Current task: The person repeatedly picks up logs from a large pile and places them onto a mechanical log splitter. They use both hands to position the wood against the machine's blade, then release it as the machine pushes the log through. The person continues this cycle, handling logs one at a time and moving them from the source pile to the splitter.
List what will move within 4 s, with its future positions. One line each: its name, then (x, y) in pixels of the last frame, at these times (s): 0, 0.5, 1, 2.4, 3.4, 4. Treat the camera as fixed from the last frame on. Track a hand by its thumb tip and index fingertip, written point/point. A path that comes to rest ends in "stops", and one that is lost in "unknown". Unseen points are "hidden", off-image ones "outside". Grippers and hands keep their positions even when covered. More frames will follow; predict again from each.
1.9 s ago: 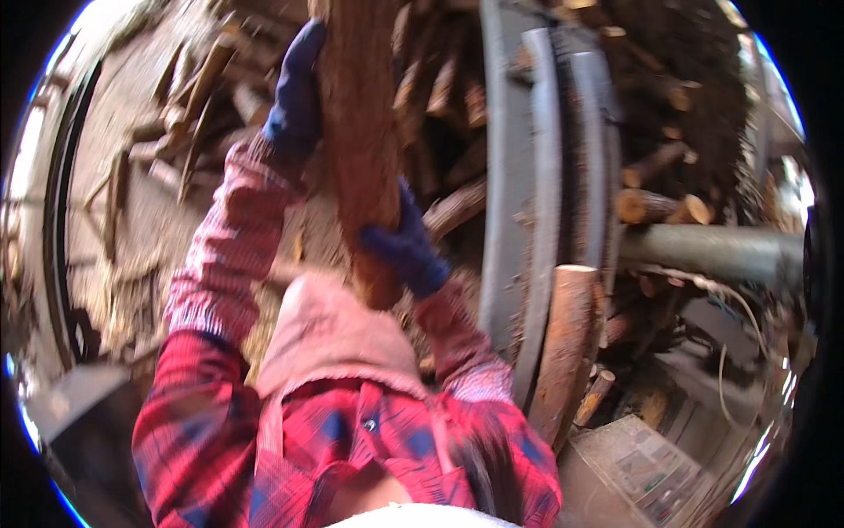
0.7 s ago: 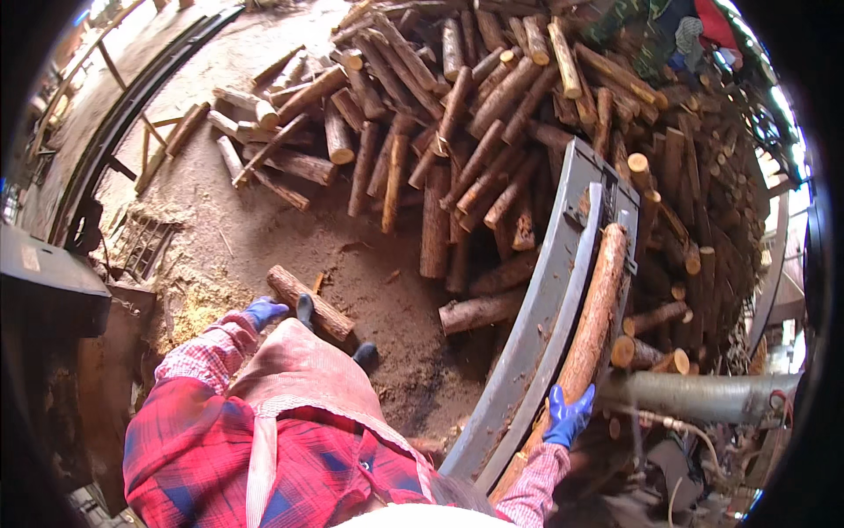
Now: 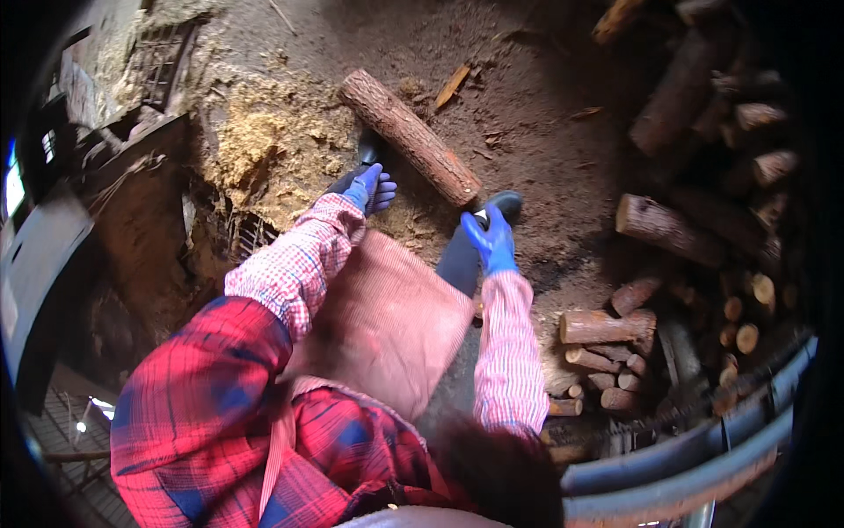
rough reddish-brown log: (410, 137) (396, 154) (522, 277) (720, 508) hidden hidden
left hand: (376, 163)/(386, 177) (374, 143)/(389, 140) (496, 174)/(524, 191) (344, 168)/(342, 173) outside unknown
right hand: (464, 218)/(487, 207) (409, 189)/(434, 173) (431, 340)/(498, 297) (687, 467)/(710, 478) unknown

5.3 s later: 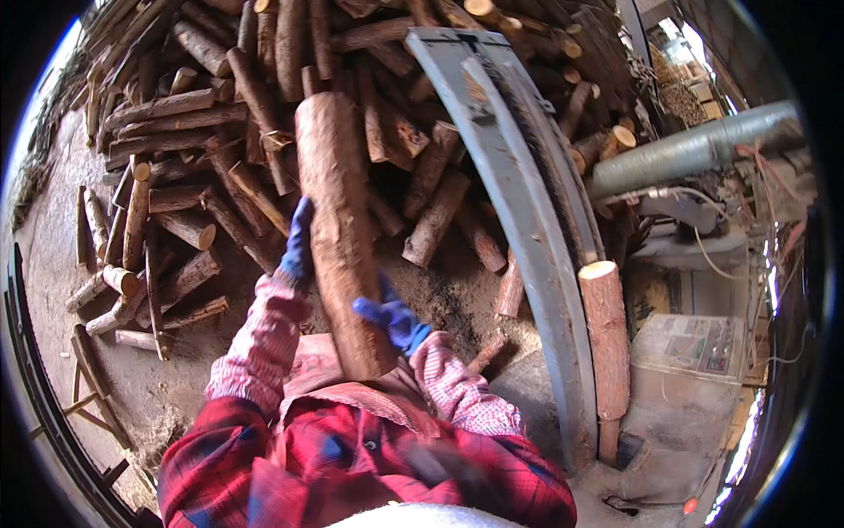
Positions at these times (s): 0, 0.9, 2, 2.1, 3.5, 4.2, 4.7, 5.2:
thick brown log: (339, 231) (577, 264) hidden hidden (597, 382) hidden hidden hidden
thick pale-barked log: (103, 285) (103, 285) (103, 285) (103, 285) (285, 252) (590, 247) (575, 271) hidden
left hand: (311, 194)/(343, 191) (264, 409)/(263, 417) (147, 312)/(156, 313) (138, 302)/(147, 302) (268, 229)/(284, 219) (378, 275)/(357, 258) (262, 357)/(260, 358) (176, 294)/(183, 305)
right hand: (361, 306)/(371, 265) (535, 253)/(560, 229) (154, 275)/(169, 273) (139, 269)/(150, 269) (306, 290)/(319, 258) (580, 274)/(602, 240) (348, 296)/(347, 266) (240, 281)/(248, 267)

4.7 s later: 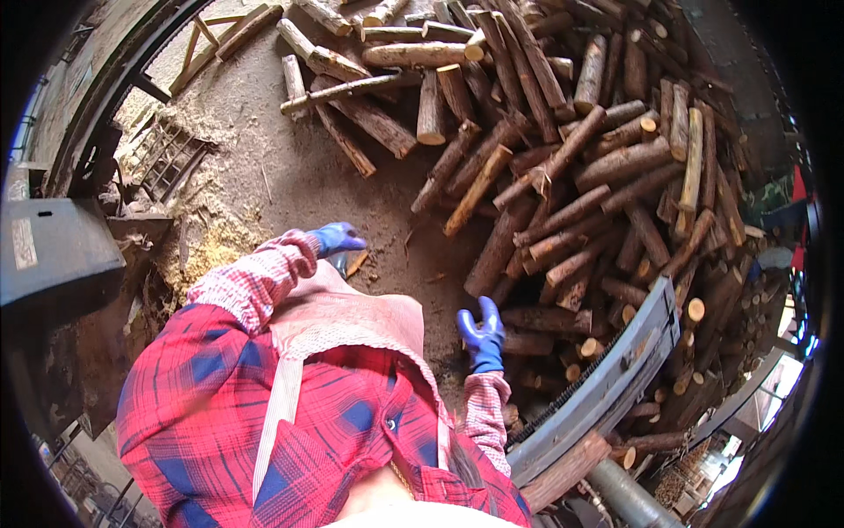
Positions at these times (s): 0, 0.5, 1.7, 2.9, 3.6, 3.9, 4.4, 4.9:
short log with bright cut end: (456, 92) (456, 92) (424, 167) (561, 494) outside stops
left hand: (365, 247)/(355, 241) (377, 129)/(365, 137) (408, 170)/(409, 186) (356, 303)/(350, 277) (283, 215)/(272, 221) (307, 183)/(297, 193) (390, 118)/(386, 126) (409, 53)/(400, 67)
right hand: (466, 316)/(486, 303) (422, 198)/(431, 199) (420, 210)/(415, 215) (523, 484)/(554, 489) (401, 257)/(423, 247) (421, 179)/(431, 182) (461, 64)/(470, 65) (449, 53)/(456, 58)

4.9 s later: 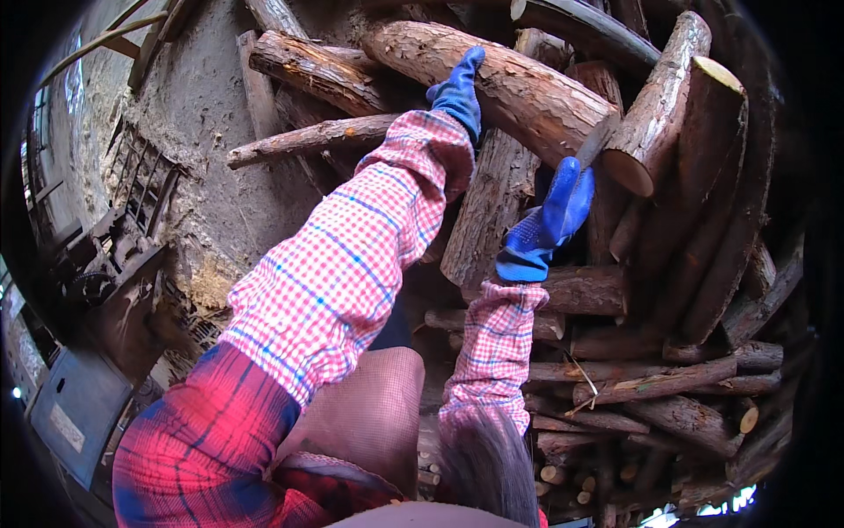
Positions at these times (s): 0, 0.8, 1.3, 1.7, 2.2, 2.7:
thick flaky pinkish log: (494, 90) (381, 166) (305, 438) outside outside outside
left hand: (476, 62)/(457, 75) (379, 130)/(404, 147) (303, 456)/(312, 409) outside outside outside
right hand: (569, 161)/(586, 153) (389, 236)/(412, 201) (354, 433)/(338, 399) outside outside (361, 519)/(372, 513)

